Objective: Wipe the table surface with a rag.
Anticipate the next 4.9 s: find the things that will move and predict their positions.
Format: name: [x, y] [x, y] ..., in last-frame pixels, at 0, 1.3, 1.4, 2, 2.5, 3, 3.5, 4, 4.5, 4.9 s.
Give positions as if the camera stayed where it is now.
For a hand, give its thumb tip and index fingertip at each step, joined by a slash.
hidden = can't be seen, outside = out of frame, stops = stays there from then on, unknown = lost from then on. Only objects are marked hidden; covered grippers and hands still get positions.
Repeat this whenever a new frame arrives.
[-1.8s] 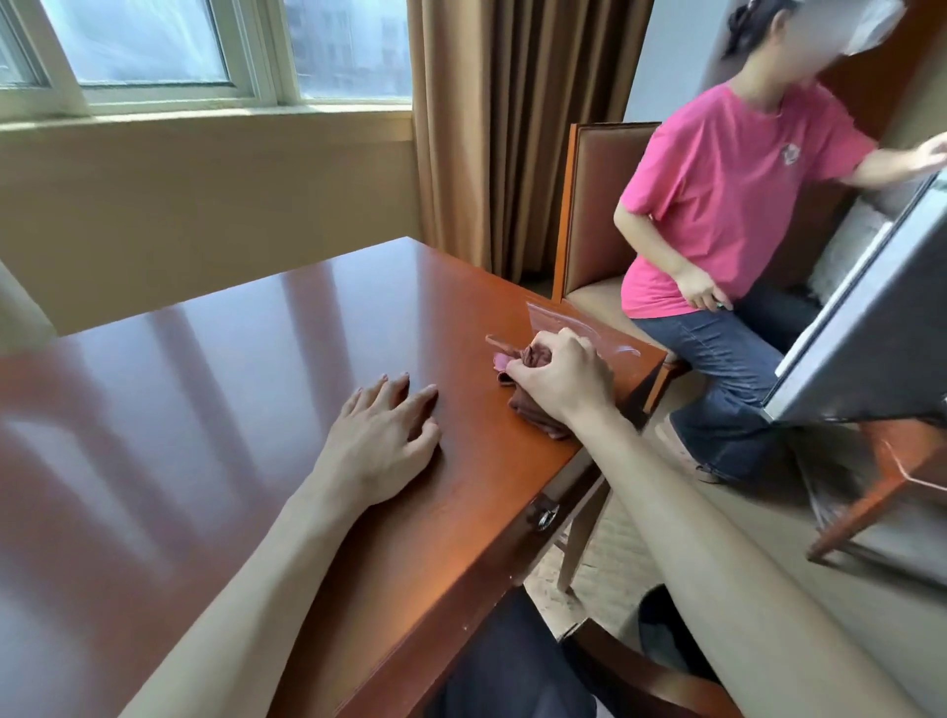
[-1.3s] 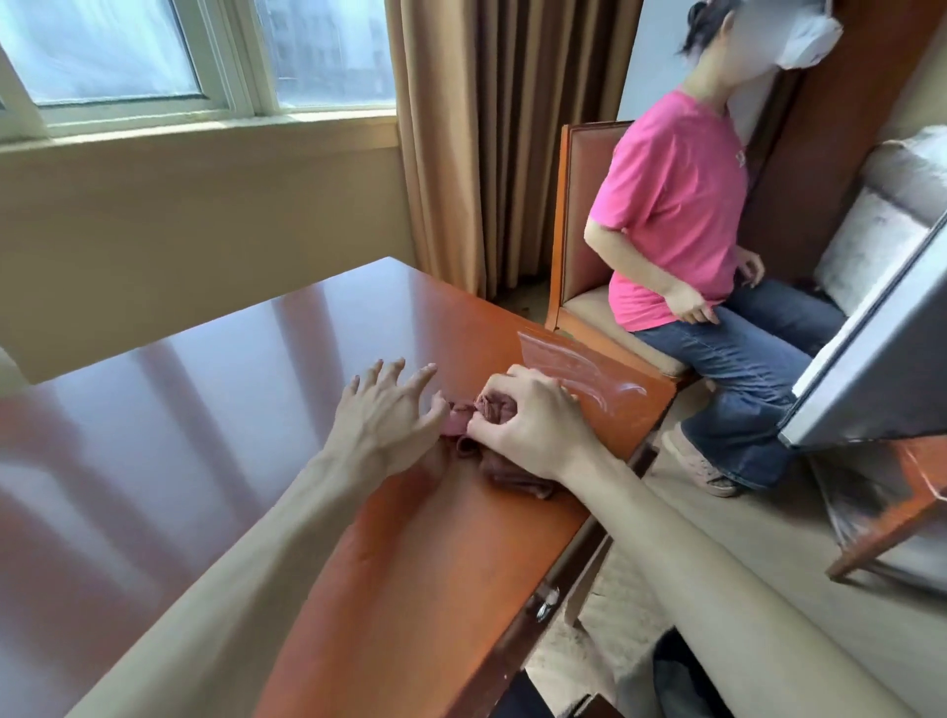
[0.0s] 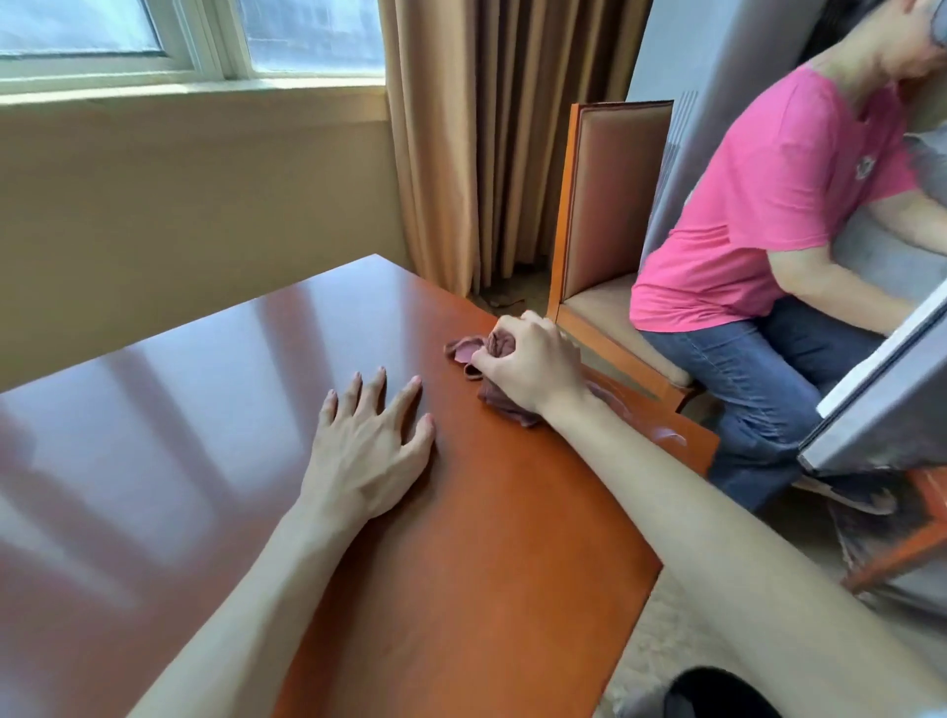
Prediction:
brown rag: [496, 378] [500, 327] [501, 341] [487, 449] [483, 326] [520, 493] [494, 313] [499, 473] [505, 346] [575, 522]
left hand: [428, 418]/[416, 373] [429, 416]/[417, 371] [430, 417]/[418, 372] [430, 418]/[417, 377] [429, 418]/[418, 373] [429, 421]/[418, 380] [429, 419]/[419, 379] [429, 424]/[416, 380] [428, 420]/[418, 379] [495, 447]/[470, 405]
right hand: [473, 354]/[490, 351] [482, 303]/[502, 307] [481, 323]/[502, 325] [461, 434]/[480, 420] [465, 310]/[485, 311] [485, 481]/[503, 461] [473, 291]/[494, 299] [472, 464]/[484, 446] [486, 330]/[503, 331] [552, 506]/[570, 491]

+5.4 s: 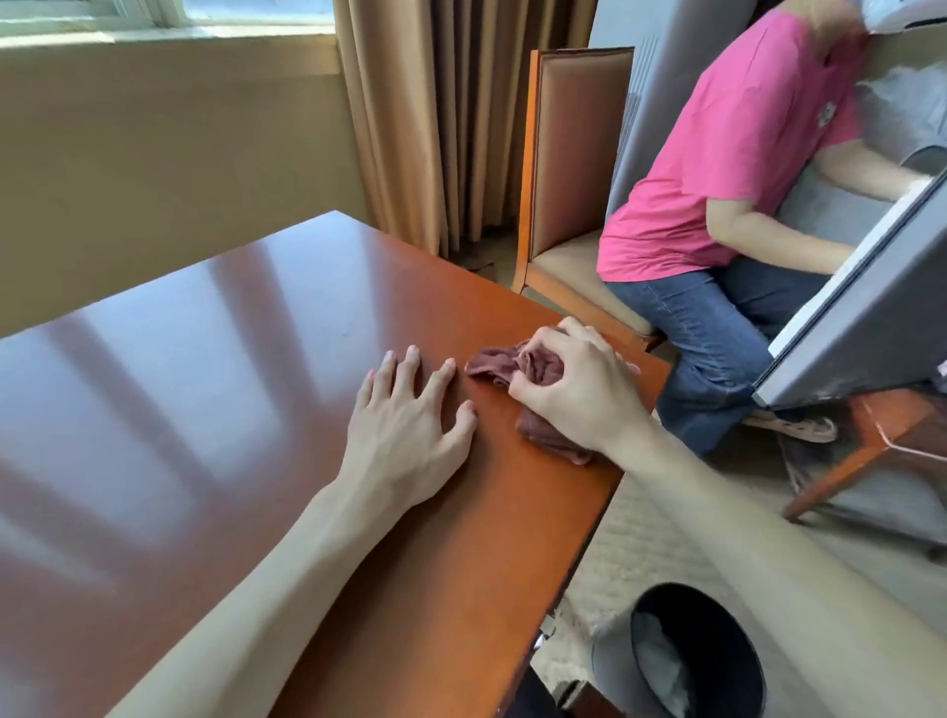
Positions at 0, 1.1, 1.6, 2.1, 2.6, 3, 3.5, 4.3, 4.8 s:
brown rag: [536, 391] [451, 359] [552, 372] [596, 400] [580, 426] [573, 380] [579, 421] [451, 319] [430, 304]
left hand: [470, 405]/[453, 359] [400, 352]/[389, 324] [457, 423]/[444, 375] [457, 424]/[444, 373] [457, 423]/[444, 373] [457, 424]/[443, 375] [457, 424]/[444, 374] [374, 364]/[359, 331] [373, 366]/[358, 330]
right hand: [511, 378]/[526, 370] [429, 348]/[439, 337] [531, 350]/[552, 347] [578, 382]/[598, 378] [563, 405]/[583, 402] [556, 358]/[580, 360] [566, 403]/[589, 406] [429, 297]/[457, 296] [408, 286]/[439, 286]

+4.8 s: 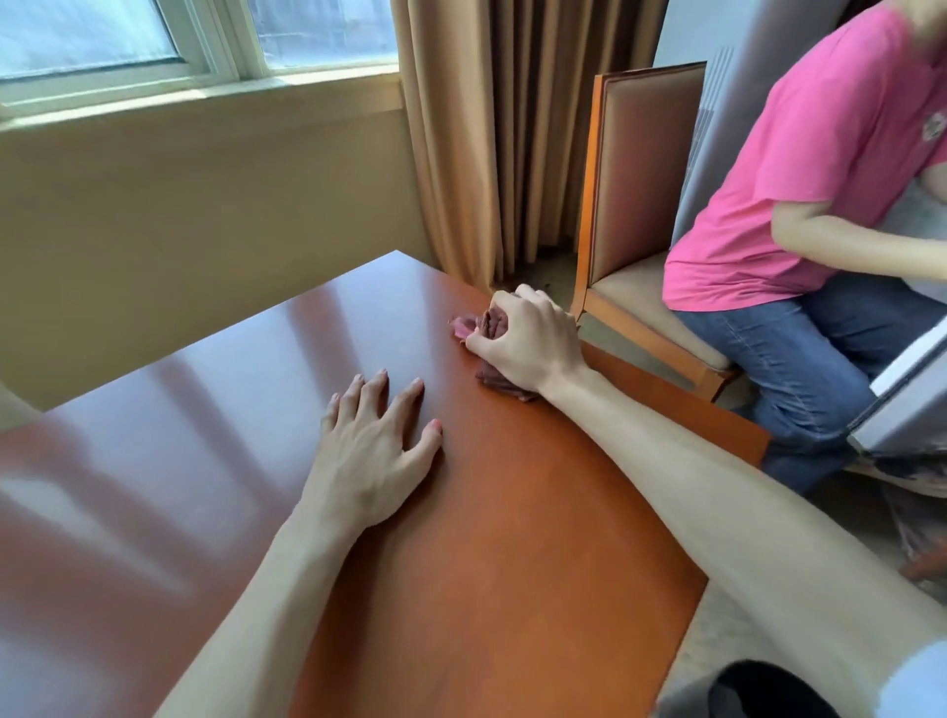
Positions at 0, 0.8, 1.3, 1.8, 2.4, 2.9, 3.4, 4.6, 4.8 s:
brown rag: [491, 352] [477, 344] [465, 387] [432, 422] [320, 348] [413, 302] [311, 369] [370, 277] [362, 348]
left hand: [434, 424]/[418, 381] [431, 423]/[415, 378] [424, 427]/[415, 385] [272, 437]/[261, 405] [229, 442]/[223, 404] [228, 443]/[223, 404] [229, 446]/[223, 404] [219, 438]/[217, 395] [223, 444]/[220, 405]
right hand: [469, 334]/[501, 333] [453, 325]/[485, 323] [442, 367]/[474, 365] [402, 405]/[437, 392] [302, 338]/[324, 332] [402, 286]/[421, 284] [289, 360]/[313, 347] [341, 262]/[371, 266] [344, 337]/[360, 331]

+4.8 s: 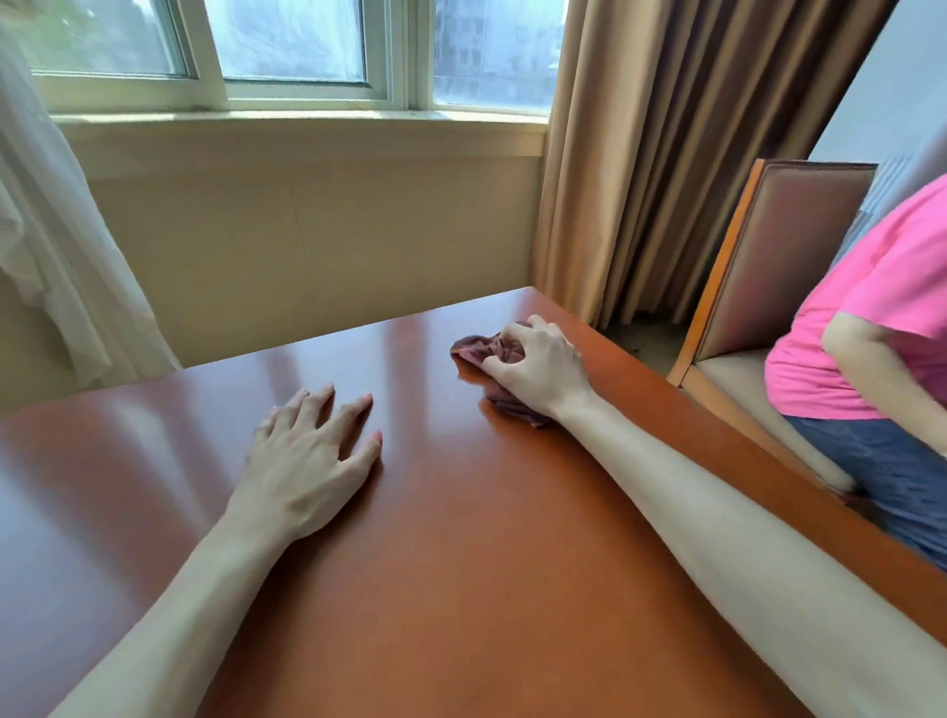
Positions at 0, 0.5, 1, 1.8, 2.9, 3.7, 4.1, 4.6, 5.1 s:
brown rag: [500, 375] [572, 409] [503, 416] outside [647, 463] [491, 502] outside hidden hidden
left hand: [373, 435]/[366, 395] [372, 438]/[366, 398] [373, 440]/[362, 406] outside [554, 462]/[528, 412] [449, 505]/[438, 449] outside unknown
right hand: [487, 360]/[503, 358] [553, 391]/[567, 383] [492, 403]/[508, 397] outside [633, 442]/[645, 432] [480, 495]/[502, 476] unknown

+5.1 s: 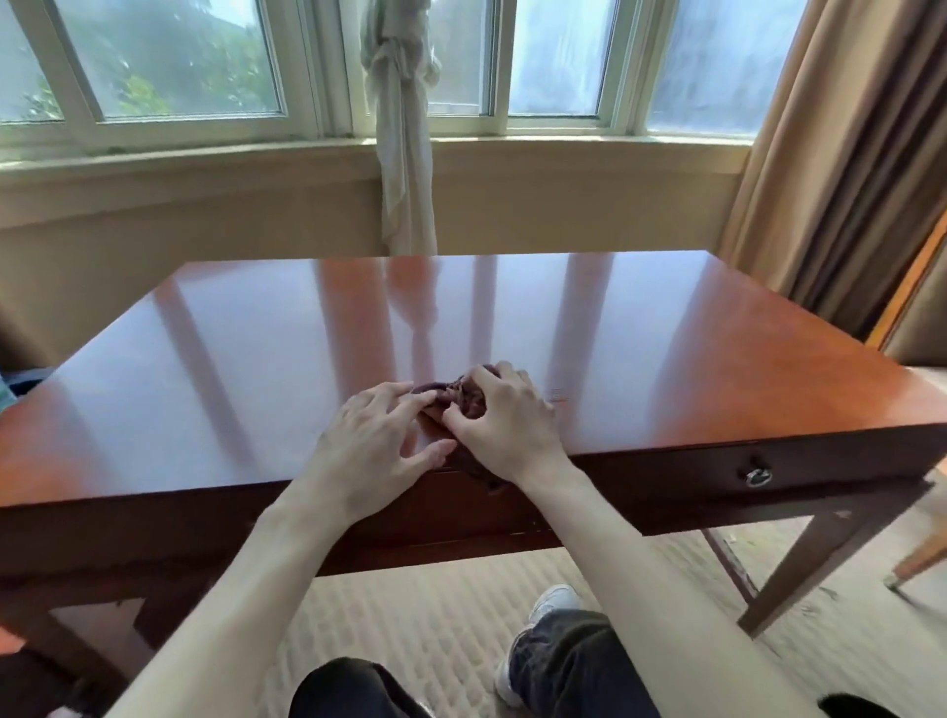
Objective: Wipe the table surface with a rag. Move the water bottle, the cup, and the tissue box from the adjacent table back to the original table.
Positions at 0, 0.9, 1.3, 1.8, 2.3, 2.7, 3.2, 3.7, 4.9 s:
brown rag: [462, 415] [386, 304] [248, 416] [226, 439] [66, 348] [71, 385] [24, 416] outside outside
left hand: [451, 442]/[435, 389] [302, 365]/[297, 351] [222, 392]/[230, 376] [182, 410]/[185, 397] [59, 406]/[26, 385] [60, 423]/[10, 398] outside/[3, 393] outside outside
right hand: [447, 409]/[468, 404] [378, 294]/[395, 296] [230, 434]/[231, 413] [225, 447]/[251, 430] [65, 356]/[90, 349] [70, 386]/[109, 377] [70, 436]/[63, 366] outside outside

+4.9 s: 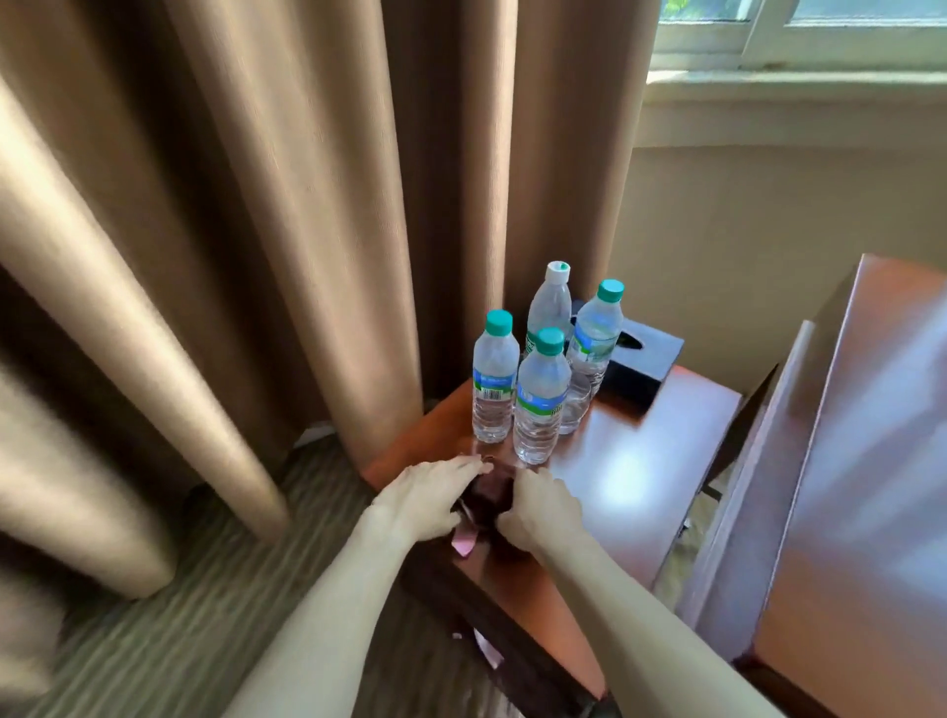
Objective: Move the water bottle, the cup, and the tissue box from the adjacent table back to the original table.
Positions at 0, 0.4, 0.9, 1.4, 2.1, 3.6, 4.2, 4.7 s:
brown rag: [487, 503] [508, 510] stops
water bottle with green cap and blue label: [494, 379] [494, 379] [486, 388] [769, 214] outside outside outside hidden
water bottle with green cap and blue label: [540, 398] [540, 398] [543, 408] [887, 235] outside outside outside hidden
left hand: [453, 515]/[490, 461] [513, 403]/[462, 345] [511, 412]/[474, 377] [819, 272]/[735, 204] outside outside [551, 373]/[543, 343] [536, 410]/[506, 358]
right hand: [502, 516]/[519, 484] [504, 413]/[556, 393] [517, 419]/[555, 407] [850, 284]/[849, 252] outside outside [664, 370]/[673, 370] [555, 407]/[574, 384]

